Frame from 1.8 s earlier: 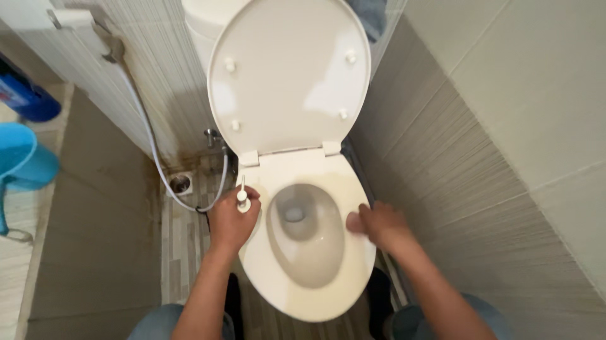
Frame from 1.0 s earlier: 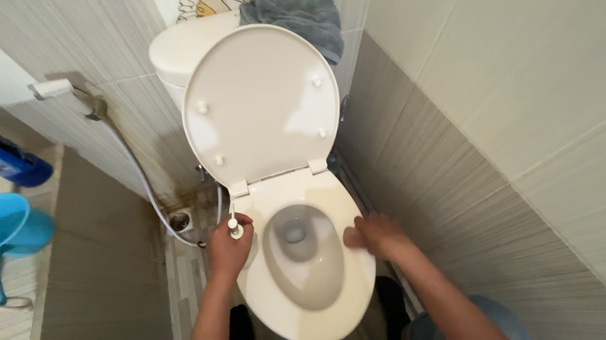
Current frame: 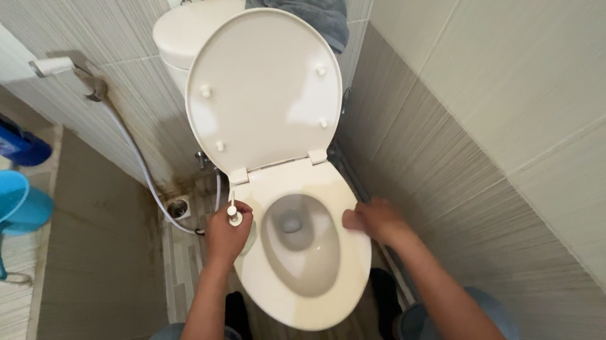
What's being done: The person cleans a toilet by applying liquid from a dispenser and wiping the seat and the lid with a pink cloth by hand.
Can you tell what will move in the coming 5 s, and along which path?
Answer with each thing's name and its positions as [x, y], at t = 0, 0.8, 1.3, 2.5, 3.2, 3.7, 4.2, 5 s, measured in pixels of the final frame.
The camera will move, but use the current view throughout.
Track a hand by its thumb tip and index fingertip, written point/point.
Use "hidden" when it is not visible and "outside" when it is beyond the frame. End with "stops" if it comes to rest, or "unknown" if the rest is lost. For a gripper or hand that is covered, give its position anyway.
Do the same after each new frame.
pink scrubbing cloth: [351, 220] [351, 224] [348, 228] [359, 217] [355, 219] [357, 221] [345, 233] [343, 235]
right hand: [348, 222]/[359, 219] [351, 227]/[359, 219] [360, 231]/[354, 220] [359, 221]/[366, 214] [356, 222]/[361, 218] [356, 223]/[362, 219] [363, 241]/[348, 225] [360, 243]/[343, 225]

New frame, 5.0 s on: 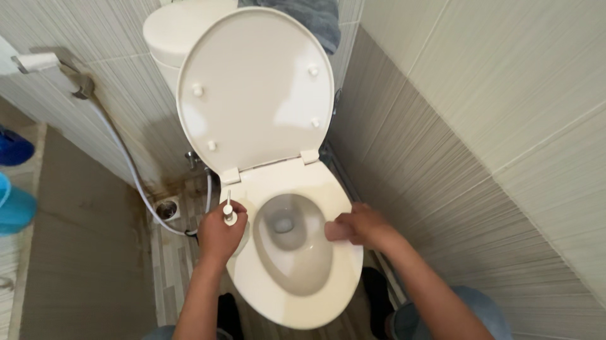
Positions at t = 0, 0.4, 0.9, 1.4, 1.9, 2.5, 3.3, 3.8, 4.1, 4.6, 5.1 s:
pink scrubbing cloth: [334, 230] [335, 231] [337, 225] [342, 219] [334, 238] [332, 232] [335, 225] [344, 217] [344, 215] [338, 223] [343, 214]
right hand: [351, 238]/[335, 220] [352, 239]/[337, 222] [354, 232]/[340, 217] [352, 224]/[348, 210] [341, 240]/[338, 230] [335, 233]/[334, 222] [344, 228]/[341, 220] [356, 225]/[350, 212] [356, 223]/[349, 207] [355, 230]/[344, 215] [353, 221]/[348, 208]

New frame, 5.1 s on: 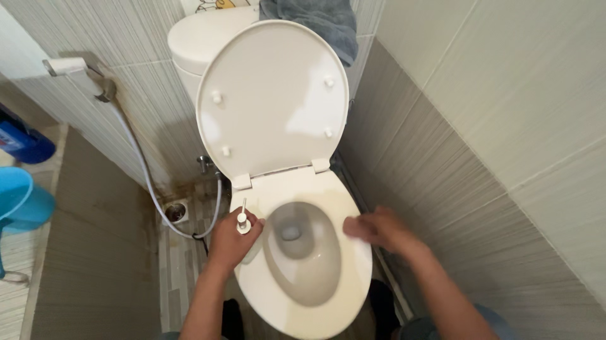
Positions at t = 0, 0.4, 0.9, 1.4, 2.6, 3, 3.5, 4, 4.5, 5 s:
clear pump dispenser bottle: [244, 229] [241, 228] [237, 229] [243, 229] [242, 221] [240, 219] [231, 213] [217, 212] [213, 212] [211, 216]
pink scrubbing cloth: [352, 227] [351, 228] [348, 234] [343, 231] [267, 184] [304, 173] [321, 171] [259, 188] [258, 180] [295, 169]
left hand: [261, 223]/[253, 226] [256, 219]/[249, 222] [252, 218]/[247, 223] [257, 217]/[250, 220] [255, 212]/[243, 211] [254, 211]/[239, 211] [237, 202]/[230, 203] [224, 200]/[219, 203] [221, 199]/[215, 200] [215, 200]/[210, 203]
right hand: [363, 235]/[358, 221] [357, 234]/[359, 226] [347, 239]/[355, 234] [355, 238]/[351, 224] [276, 196]/[266, 184] [307, 187]/[300, 169] [315, 186]/[319, 172] [264, 197]/[255, 188] [267, 193]/[256, 178] [296, 188]/[293, 171]

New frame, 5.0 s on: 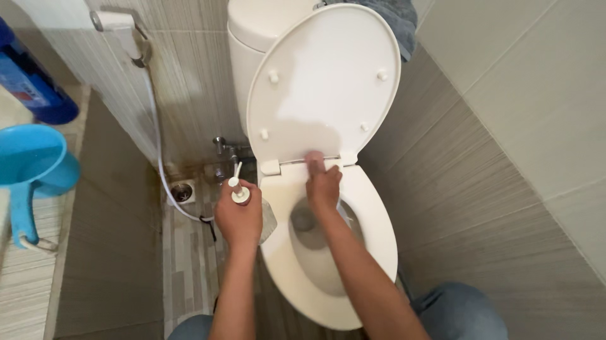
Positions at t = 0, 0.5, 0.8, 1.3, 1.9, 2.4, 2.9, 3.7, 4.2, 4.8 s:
clear pump dispenser bottle: [243, 199] [244, 201] [253, 201] [262, 208] [258, 219] [247, 218] [227, 216] [229, 200] [242, 203] [251, 198]
pink scrubbing cloth: [314, 161] [355, 174] [347, 190] [357, 249] [355, 294] [340, 316] [273, 270] [280, 182] [342, 166] [326, 172]
left hand: [249, 183]/[243, 185] [253, 188]/[247, 189] [262, 188]/[257, 189] [270, 195]/[262, 197] [271, 208]/[263, 205] [260, 209]/[254, 206] [239, 202]/[234, 200] [242, 189]/[236, 187] [253, 189]/[247, 188] [260, 189]/[255, 187]
right hand: [314, 180]/[312, 163] [356, 185]/[350, 173] [353, 208]/[345, 191] [366, 263]/[352, 251] [364, 300]/[370, 302] [339, 333]/[346, 316] [275, 285]/[276, 273] [281, 186]/[295, 189] [332, 169]/[339, 165] [319, 181]/[324, 169]

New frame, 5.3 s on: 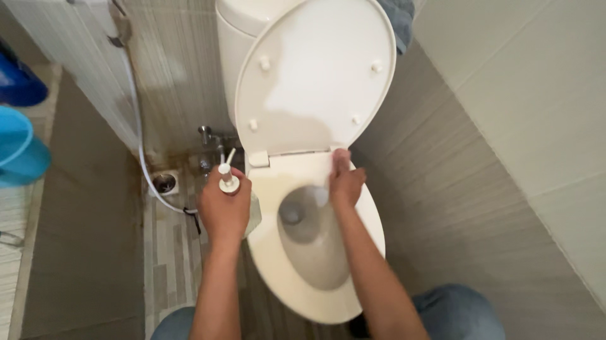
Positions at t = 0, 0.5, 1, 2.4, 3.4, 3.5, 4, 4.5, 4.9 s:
clear pump dispenser bottle: [232, 190] [232, 192] [230, 192] [236, 192] [255, 194] [255, 192] [256, 191] [256, 193] [246, 194]
pink scrubbing cloth: [341, 159] [338, 169] [336, 153] [366, 197] [349, 169] [358, 168] [357, 170] [344, 161] [365, 182]
left hand: [243, 180]/[238, 178] [244, 181]/[238, 180] [242, 180]/[237, 179] [250, 185]/[244, 182] [267, 184]/[262, 181] [267, 186]/[262, 183] [268, 184]/[262, 183] [268, 185]/[263, 183] [259, 186]/[253, 183]
right hand: [343, 155]/[340, 163] [338, 183]/[337, 171] [334, 152]/[346, 150] [377, 213]/[365, 195] [353, 185]/[353, 169] [357, 175]/[358, 165] [356, 177]/[358, 167] [346, 176]/[346, 162] [362, 177]/[361, 174]

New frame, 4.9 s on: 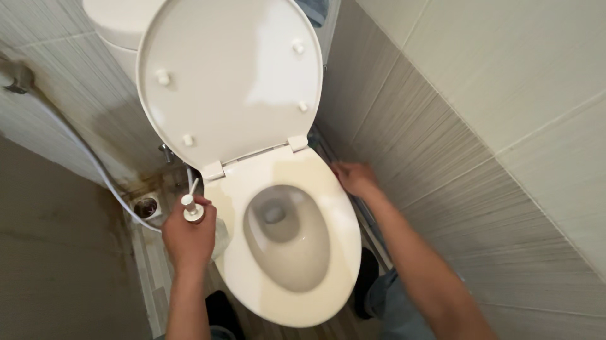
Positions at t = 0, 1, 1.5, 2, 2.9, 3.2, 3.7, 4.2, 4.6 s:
clear pump dispenser bottle: [197, 216] [197, 211] [191, 212] [165, 217] [172, 218] [183, 221] [205, 239] [222, 254] [225, 265]
pink scrubbing cloth: [337, 169] [333, 176] [307, 165] [221, 181] [322, 163] [329, 218] [317, 270] [292, 296] [311, 291]
left hand: [209, 205]/[204, 202] [208, 200]/[203, 198] [202, 201]/[196, 201] [175, 203]/[170, 202] [180, 206]/[174, 206] [193, 213]/[186, 211] [216, 233]/[209, 229] [234, 249]/[227, 243] [235, 255]/[226, 245]
right hand: [332, 164]/[333, 161] [329, 164]/[331, 159] [311, 182]/[302, 163] [235, 200]/[216, 180] [319, 175]/[321, 164] [329, 231]/[323, 221] [312, 286]/[314, 281] [301, 304]/[296, 296] [314, 296]/[318, 284]

